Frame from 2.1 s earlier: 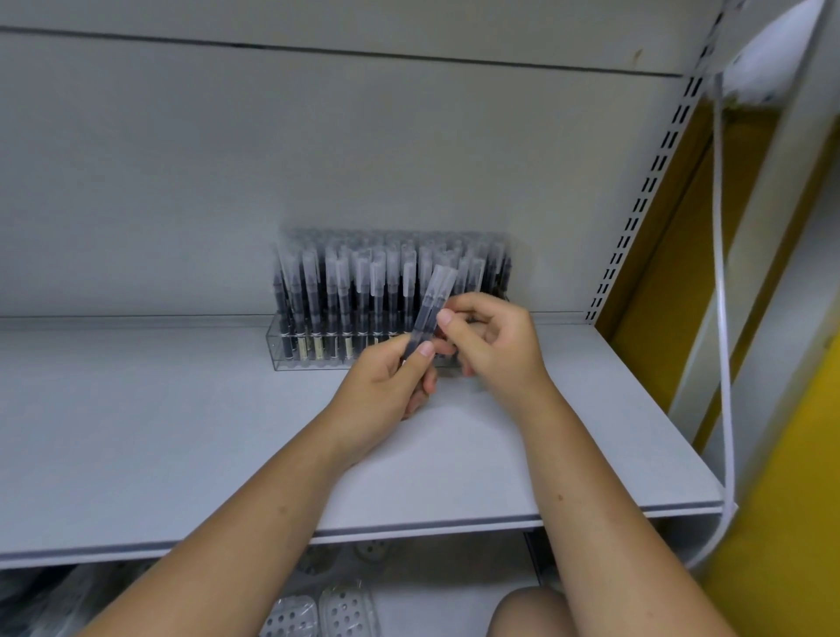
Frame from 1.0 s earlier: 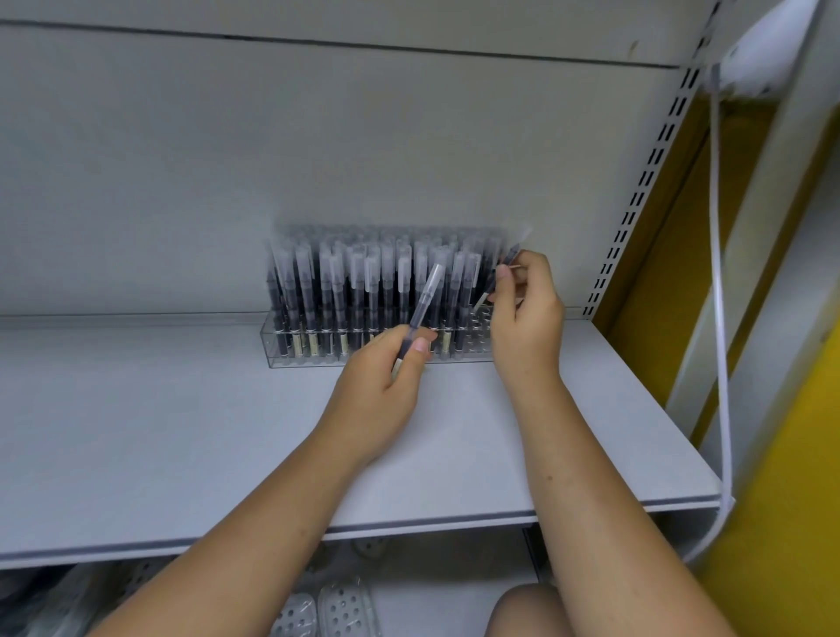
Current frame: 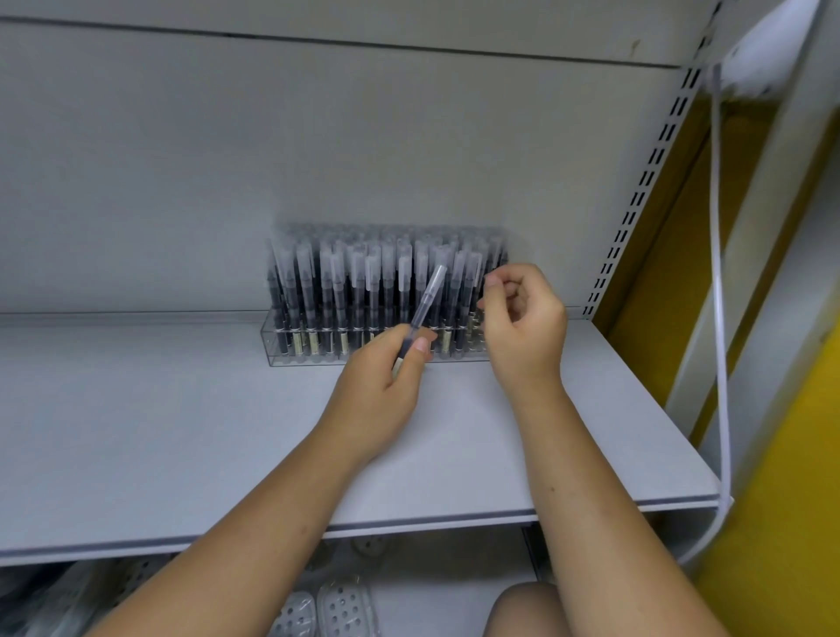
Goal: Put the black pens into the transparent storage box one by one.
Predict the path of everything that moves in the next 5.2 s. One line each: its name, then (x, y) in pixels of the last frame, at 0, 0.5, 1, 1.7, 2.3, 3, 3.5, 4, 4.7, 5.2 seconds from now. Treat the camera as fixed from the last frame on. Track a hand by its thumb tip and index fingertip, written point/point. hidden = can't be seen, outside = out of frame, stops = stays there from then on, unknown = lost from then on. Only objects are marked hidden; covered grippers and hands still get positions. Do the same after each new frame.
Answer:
black pen with clear cap: (420, 314) (423, 314) (495, 283) (484, 280) (477, 293) hidden hidden hidden hidden hidden
left hand: (419, 340)/(435, 340) (426, 344)/(437, 350) (448, 365)/(443, 347) (449, 365)/(444, 347) (447, 365)/(443, 346) (294, 318)/(282, 281) outside outside outside outside
right hand: (493, 282)/(487, 284) (425, 318)/(424, 322) (506, 273)/(501, 280) (488, 282)/(485, 279) (487, 286)/(493, 277) (359, 271)/(367, 256) outside outside outside (81, 356)/(72, 375)

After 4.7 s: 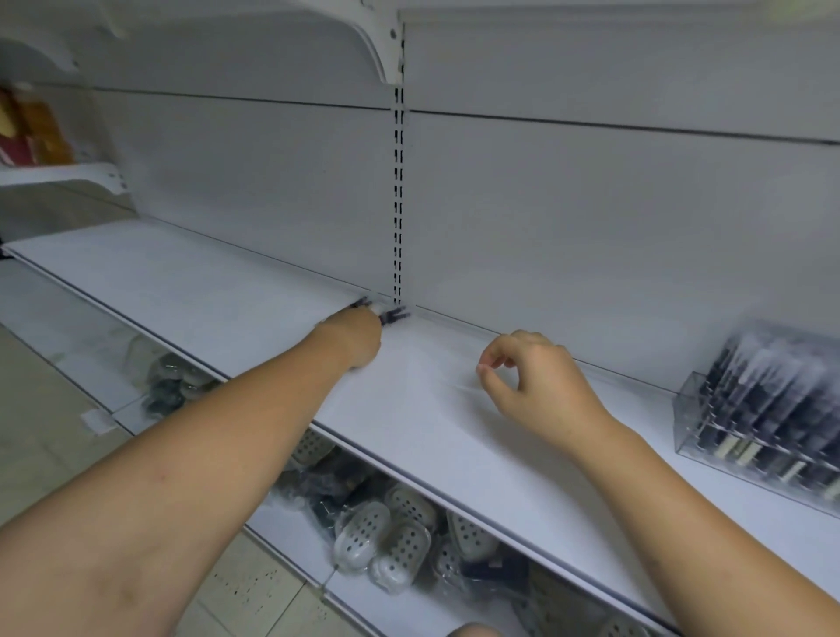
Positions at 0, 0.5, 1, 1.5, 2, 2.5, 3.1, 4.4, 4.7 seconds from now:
black pen with clear cap: (383, 319) (494, 340) outside outside outside outside outside hidden hidden
black pen with clear cap: hidden (490, 335) outside outside outside outside outside outside outside
black pen with clear cap: hidden (490, 335) outside outside outside outside outside outside outside
black pen with clear cap: hidden (487, 330) outside outside outside outside outside outside outside
left hand: (366, 330)/(370, 313) (478, 357)/(475, 367) outside outside outside outside outside outside outside
right hand: (484, 370)/(482, 371) (594, 401)/(589, 415) outside outside outside outside outside outside outside

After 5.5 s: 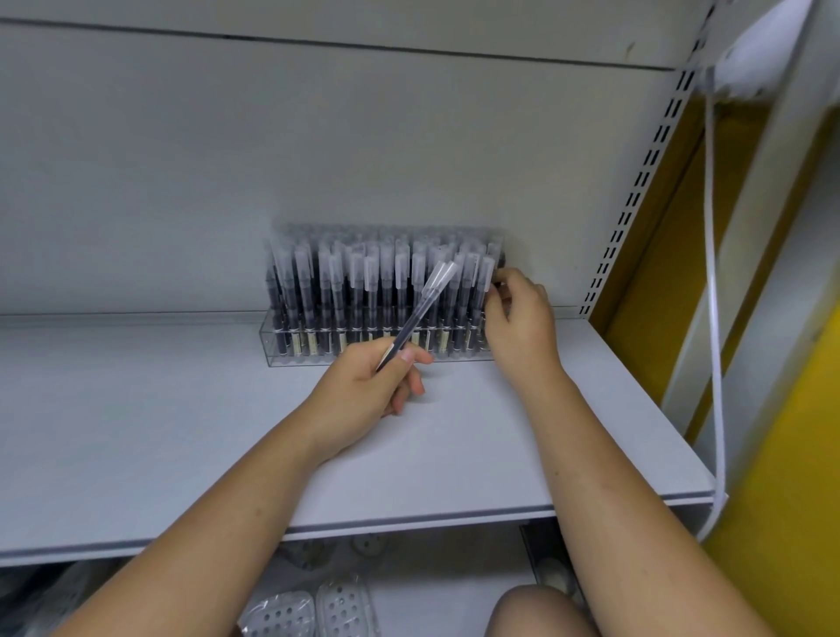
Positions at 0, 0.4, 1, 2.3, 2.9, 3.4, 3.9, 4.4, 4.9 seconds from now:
black pen with clear cap: (420, 313) (420, 312) (435, 310) (493, 296) hidden hidden hidden hidden hidden
black pen with clear cap: (413, 317) (414, 316) (422, 321) (417, 323) (416, 322) (447, 315) (535, 276) (504, 289) (496, 299)
left hand: (407, 351)/(428, 365) (407, 350)/(429, 364) (417, 355)/(439, 371) (409, 352)/(432, 370) (411, 353)/(428, 367) (432, 371)/(417, 377) (437, 374)/(426, 346) stops
right hand: (492, 288)/(484, 280) (511, 286)/(506, 282) (433, 322)/(432, 334) (490, 293)/(489, 294) (479, 301)/(473, 313) (456, 306)/(448, 312) (540, 275)/(534, 272) (501, 291)/(499, 298) (494, 303)/(498, 312)

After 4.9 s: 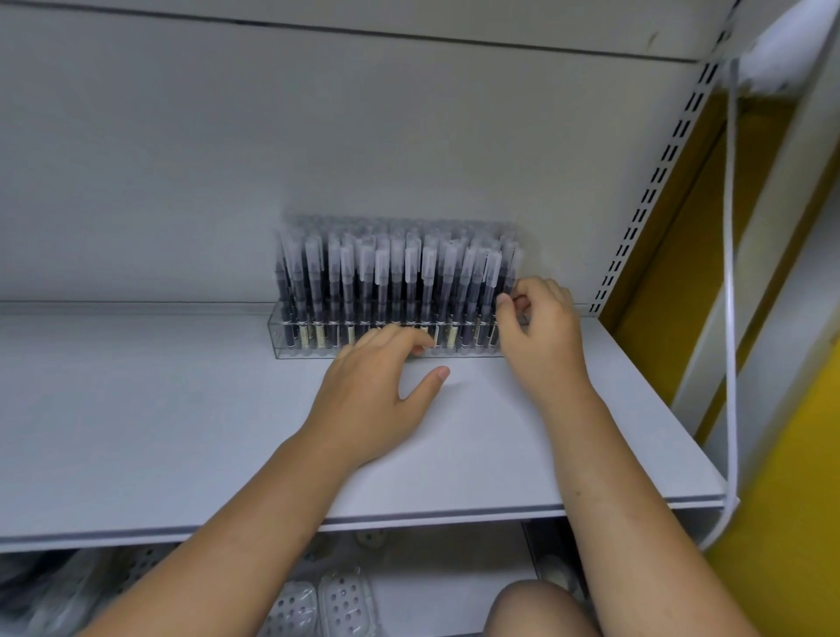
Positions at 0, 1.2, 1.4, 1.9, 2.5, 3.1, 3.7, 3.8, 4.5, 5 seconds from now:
black pen with clear cap: hidden outside outside outside outside (467, 293) (577, 239) (565, 248) (515, 286) hidden
black pen with clear cap: hidden outside outside outside outside (439, 297) (463, 300) (465, 301) (464, 306) (467, 312)
black pen with clear cap: hidden outside outside outside outside (428, 298) (449, 299) (450, 299) (447, 305) (448, 309)
left hand: (443, 367)/(433, 347) outside outside outside outside (419, 332)/(438, 338) (435, 326)/(460, 339) (437, 326)/(460, 342) (440, 330)/(459, 349) (442, 334)/(462, 351)
right hand: (505, 299)/(509, 308) outside/(7, 326) outside outside (85, 328)/(80, 337) (458, 305)/(454, 316) (572, 241)/(570, 233) (561, 253)/(558, 244) (517, 284)/(511, 278) (538, 281)/(537, 275)

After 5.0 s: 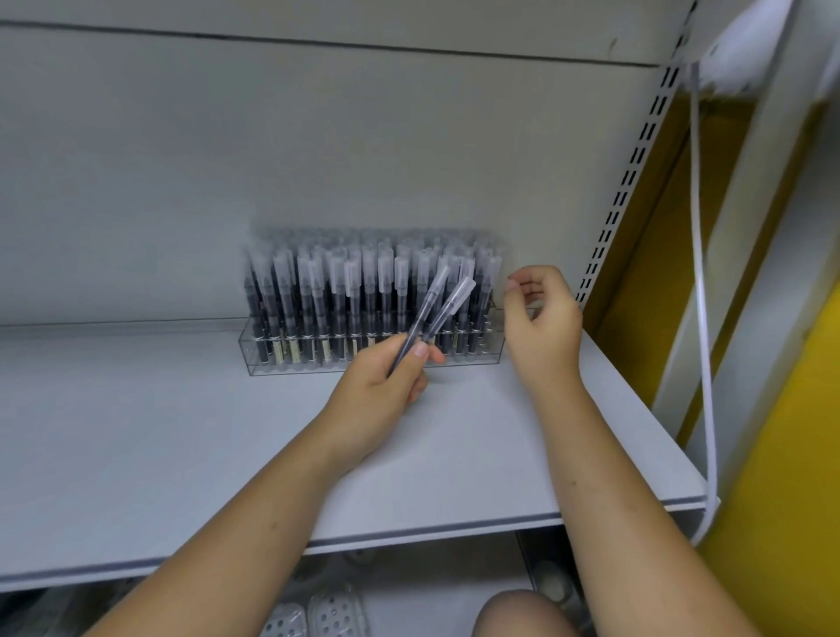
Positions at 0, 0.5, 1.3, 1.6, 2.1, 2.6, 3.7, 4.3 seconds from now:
black pen with clear cap: (438, 322) (444, 318) (565, 263) (528, 269) (496, 290) hidden hidden hidden
black pen with clear cap: (419, 320) (419, 325) (421, 327) (422, 329) (422, 329) (419, 326) (529, 279) (500, 290)
left hand: (417, 344)/(438, 361) (420, 349)/(444, 357) (416, 351)/(437, 360) (417, 353)/(438, 362) (419, 354)/(437, 365) (419, 348)/(435, 366) (459, 384)/(446, 350) (456, 382)/(442, 355)
right hand: (513, 287)/(512, 281) (443, 331)/(442, 336) (562, 270)/(557, 261) (529, 275)/(525, 269) (494, 301)/(492, 297) (475, 302)/(469, 320) (533, 274)/(530, 272) (498, 289)/(503, 297)

